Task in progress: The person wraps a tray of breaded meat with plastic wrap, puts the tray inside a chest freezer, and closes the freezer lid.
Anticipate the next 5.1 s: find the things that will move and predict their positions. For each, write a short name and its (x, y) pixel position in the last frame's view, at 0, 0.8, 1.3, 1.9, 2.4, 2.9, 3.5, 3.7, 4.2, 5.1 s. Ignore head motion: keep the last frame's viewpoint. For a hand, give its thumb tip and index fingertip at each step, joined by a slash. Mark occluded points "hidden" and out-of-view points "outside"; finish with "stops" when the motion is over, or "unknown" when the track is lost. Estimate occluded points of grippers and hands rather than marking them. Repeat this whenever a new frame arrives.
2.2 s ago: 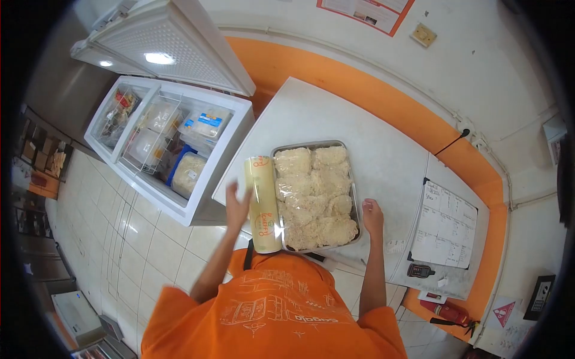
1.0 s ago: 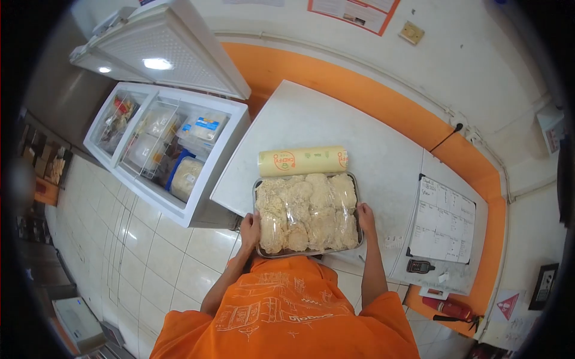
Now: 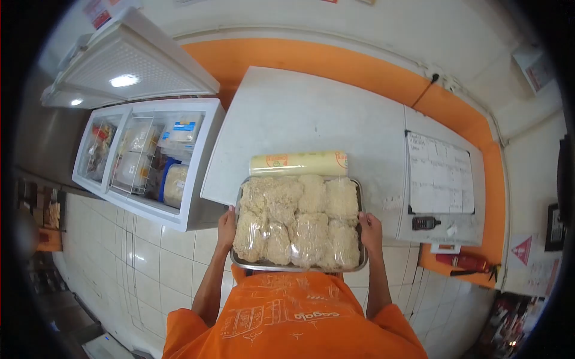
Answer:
metal tray of breaded meat: (298, 223) (295, 210) (295, 208) (295, 208) (295, 208) (295, 208) (295, 208) (295, 206) (300, 199) (313, 140)
roll of plastic wrap: (298, 164) (298, 164) (304, 138) (306, 103) (307, 103) (304, 106) (303, 113) stops
left hand: (232, 208)/(240, 220) (237, 192)/(241, 204) (263, 138)/(262, 138) (264, 100)/(264, 93) (266, 94)/(265, 93) (269, 101)/(266, 98) (234, 180)/(232, 182) (240, 202)/(244, 210) (232, 196)/(232, 207) (164, 129)/(195, 139)
right hand: (362, 213)/(365, 227) (354, 193)/(354, 200) (343, 144)/(342, 141) (349, 108)/(347, 105) (346, 101)/(343, 103) (336, 112)/(338, 107) (356, 185)/(358, 184) (350, 210)/(351, 221) (367, 205)/(367, 219) (432, 140)/(421, 144)

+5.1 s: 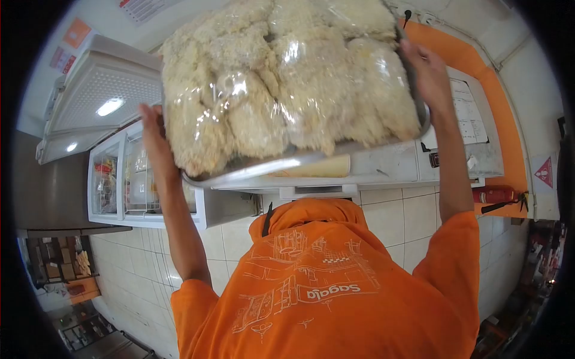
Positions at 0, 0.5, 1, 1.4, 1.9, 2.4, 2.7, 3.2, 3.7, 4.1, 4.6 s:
metal tray of breaded meat: (289, 83) (293, 78) (295, 95) (296, 107) stops
roll of plastic wrap: (304, 167) (304, 167) (304, 167) (304, 167) (303, 121) (293, 164) (262, 222) (344, 50) (385, 106) (376, 105) (371, 118)
left hand: (142, 109)/(174, 112) (218, 79)/(230, 81) (241, 81)/(246, 96) (237, 101)/(241, 110) (254, 152)/(259, 157) (217, 207)/(214, 202) (142, 225)/(143, 217) outside/(286, 0) (376, 68)/(366, 68) (338, 109)/(337, 92) (348, 113)/(348, 93)
right hand: (403, 40)/(397, 53) (356, 66)/(365, 82) (344, 80)/(350, 92) (359, 87)/(358, 96) (348, 146)/(346, 155) (359, 202)/(354, 192) (375, 250)/(355, 215) (299, 140)/(310, 119) (367, 137)/(369, 132) (372, 139)/(373, 134) (382, 153)/(373, 143)

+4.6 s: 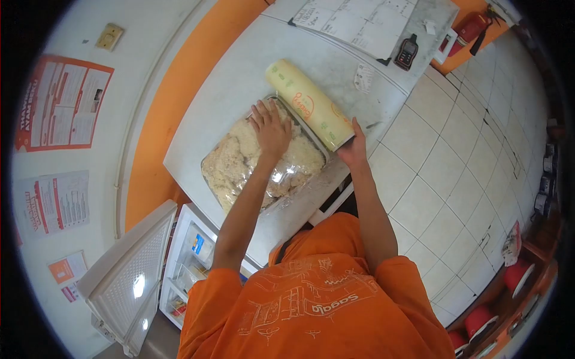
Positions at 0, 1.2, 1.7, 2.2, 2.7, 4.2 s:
metal tray of breaded meat: (263, 158) (257, 178) (249, 179) (249, 176) (237, 177) (240, 183)
roll of plastic wrap: (311, 104) (332, 150) stops
left hand: (289, 118)/(268, 101) (296, 127)/(287, 130) (295, 222)/(307, 217) (291, 214)/(295, 213) (259, 226)/(266, 230) (253, 242)/(249, 238)
right hand: (353, 118)/(336, 116) (324, 200)/(324, 194) (269, 125)/(267, 108) (277, 140)/(292, 136) (273, 136)/(286, 138) (275, 138)/(293, 143)

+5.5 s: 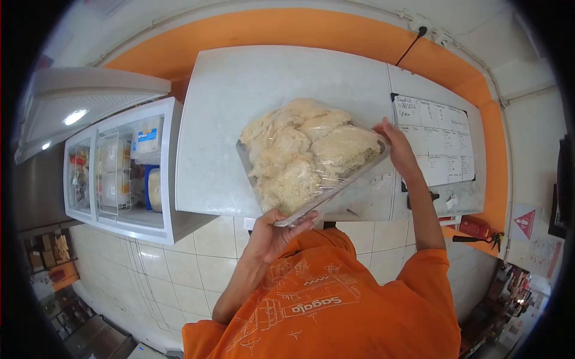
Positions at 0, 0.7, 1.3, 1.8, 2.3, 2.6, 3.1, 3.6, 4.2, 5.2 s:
metal tray of breaded meat: (307, 156) (319, 170) (311, 165) (310, 197) (310, 206) (320, 215) (313, 213) (308, 197) (309, 183) (301, 185)
roll of plastic wrap: hidden hidden hidden hidden hidden hidden (264, 128) (237, 134) (231, 127) (213, 111)
left hand: (284, 213)/(299, 201) (301, 237)/(304, 236) (232, 200)/(235, 200) (286, 181)/(296, 181) (296, 196)/(291, 189) (298, 200)/(287, 192) (256, 161)/(237, 147) (240, 164)/(216, 143) (231, 155)/(209, 133) (213, 121)/(197, 101)
right hand: (386, 123)/(376, 127) (350, 192)/(356, 173) (346, 180)/(348, 164) (401, 245)/(399, 210) (419, 266)/(413, 226) (426, 259)/(418, 225) (417, 248)/(410, 219) (381, 212)/(371, 194) (364, 195)/(355, 187) (353, 211)/(357, 209)

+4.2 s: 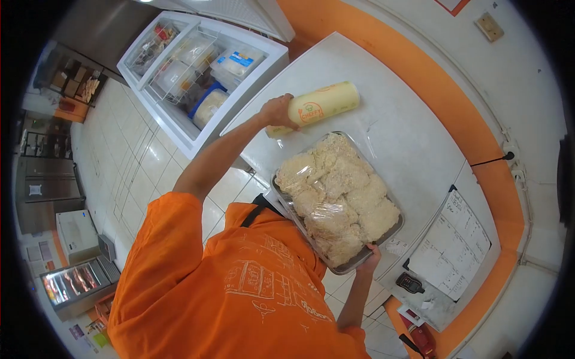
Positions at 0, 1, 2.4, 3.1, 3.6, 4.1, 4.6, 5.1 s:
metal tray of breaded meat: (337, 201) (328, 196) (325, 200) (311, 169) (322, 181) (324, 183) (319, 175) (319, 175)
roll of plastic wrap: (313, 108) (306, 83) (299, 124) (312, 166) (314, 195) (316, 182) (311, 179) (307, 243)
left hand: (296, 130)/(291, 98) (302, 91)/(301, 66) (282, 142)/(300, 107) (306, 171)/(311, 143) (302, 143)/(303, 130) (312, 128)/(307, 114) (253, 167)/(260, 175) (258, 196)/(263, 217)
right hand: (369, 245)/(367, 233) (350, 249)/(354, 250) (329, 245)/(325, 240) (369, 167)/(376, 171) (360, 211)/(365, 206) (361, 199)/(362, 196) (385, 178)/(377, 183) (365, 276)/(373, 264)

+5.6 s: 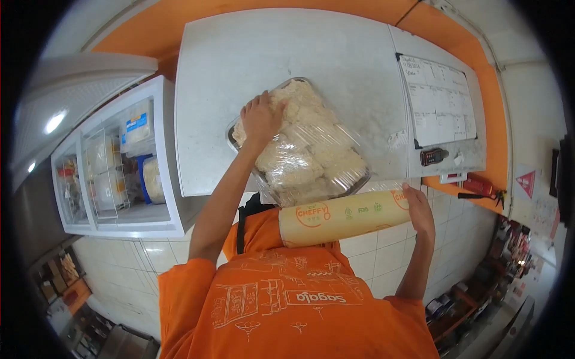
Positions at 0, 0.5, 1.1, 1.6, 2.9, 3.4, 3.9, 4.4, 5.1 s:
metal tray of breaded meat: (299, 146) (294, 143) (292, 141) (292, 141) (300, 105) (299, 114) stops
roll of plastic wrap: (345, 216) (321, 216) (300, 234) (290, 227) (304, 204) (298, 221) (298, 221) (292, 210) (292, 214)
left hand: (285, 103)/(265, 91) (300, 80)/(290, 72) (239, 191)/(234, 190) (238, 206)/(252, 212) (259, 175)/(257, 179) (259, 172)/(239, 176) (246, 185)/(245, 181) (244, 180)/(248, 180) (245, 206)/(250, 211)
right hand: (406, 184)/(397, 194) (374, 192)/(366, 205) (361, 215)/(347, 226) (340, 212)/(332, 222) (341, 179)/(349, 179) (348, 148)/(351, 158) (346, 153)/(341, 160) (355, 170)/(349, 168) (339, 202)/(335, 212)

